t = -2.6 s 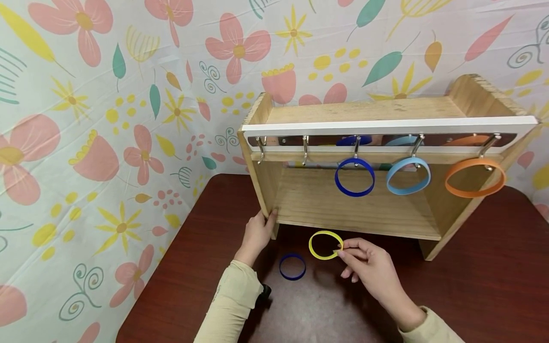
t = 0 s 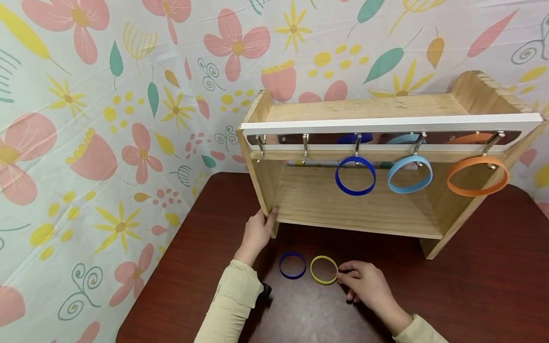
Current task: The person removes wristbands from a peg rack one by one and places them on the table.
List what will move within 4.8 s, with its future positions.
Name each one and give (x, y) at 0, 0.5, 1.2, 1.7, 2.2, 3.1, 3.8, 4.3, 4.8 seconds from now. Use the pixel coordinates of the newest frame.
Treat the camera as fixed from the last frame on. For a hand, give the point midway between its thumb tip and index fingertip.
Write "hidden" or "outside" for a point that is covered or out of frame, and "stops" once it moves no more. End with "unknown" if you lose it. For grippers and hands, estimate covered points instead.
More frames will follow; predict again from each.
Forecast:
right hand: (346, 273) (354, 262) (360, 246) (362, 235) (364, 229) (367, 213) (367, 201) (368, 197) (371, 197)

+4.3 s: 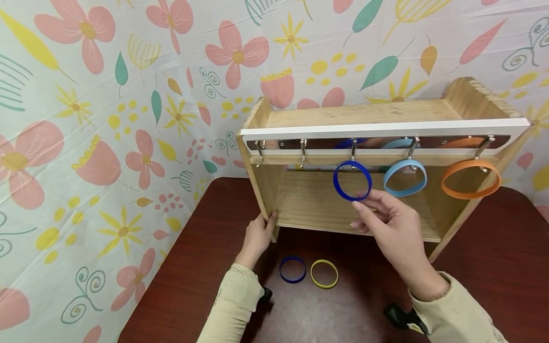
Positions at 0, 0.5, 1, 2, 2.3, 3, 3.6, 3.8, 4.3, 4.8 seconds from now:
dark blue wristband: (353, 181) (353, 181) (353, 182) (355, 191) (354, 195) (357, 200) (359, 204) (359, 206) (363, 210) (370, 216)
right hand: (365, 200) (367, 199) (372, 198) (375, 207) (375, 210) (377, 216) (378, 219) (379, 220) (383, 224) (389, 230)

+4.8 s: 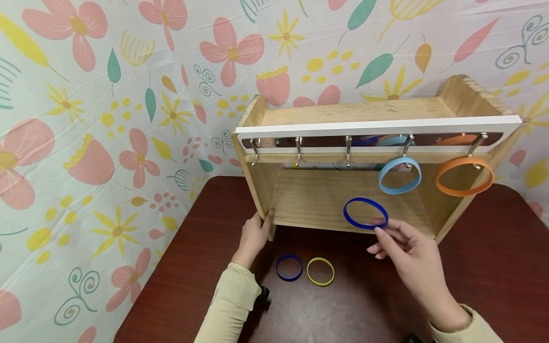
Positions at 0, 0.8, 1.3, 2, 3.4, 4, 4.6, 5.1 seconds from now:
dark blue wristband: (365, 213) (371, 225) (373, 237) (370, 242) (363, 255) (361, 259) (355, 268) (352, 274)
right hand: (385, 228) (391, 237) (392, 247) (389, 253) (382, 262) (380, 265) (374, 274) (371, 281)

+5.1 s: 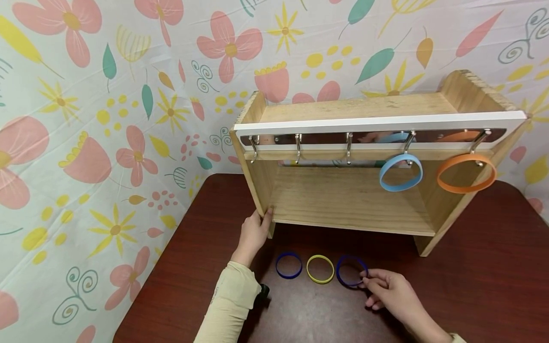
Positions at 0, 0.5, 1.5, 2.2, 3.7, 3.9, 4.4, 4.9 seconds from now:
right hand: (371, 278) (372, 280) (382, 268) (386, 252) (408, 208) (409, 204) (411, 196) (413, 194)

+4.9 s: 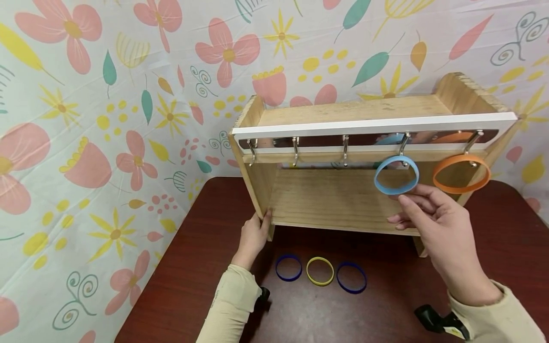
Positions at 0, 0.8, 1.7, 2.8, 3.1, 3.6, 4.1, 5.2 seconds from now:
light blue wristband: (396, 175) (398, 177) (402, 177) (403, 187) (405, 190) (407, 194) (408, 196) (408, 203)
right hand: (409, 195) (415, 197) (422, 192) (425, 201) (426, 204) (429, 208) (431, 210) (431, 218)

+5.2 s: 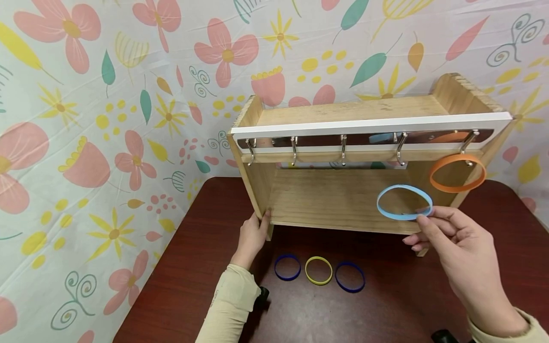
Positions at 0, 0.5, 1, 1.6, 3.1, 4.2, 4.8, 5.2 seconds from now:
light blue wristband: (405, 202) (404, 209) (404, 216) (406, 222) (395, 247) (388, 264) (384, 274) (383, 281)
right hand: (428, 217) (427, 224) (429, 229) (430, 236) (417, 257) (412, 271) (408, 278) (407, 285)

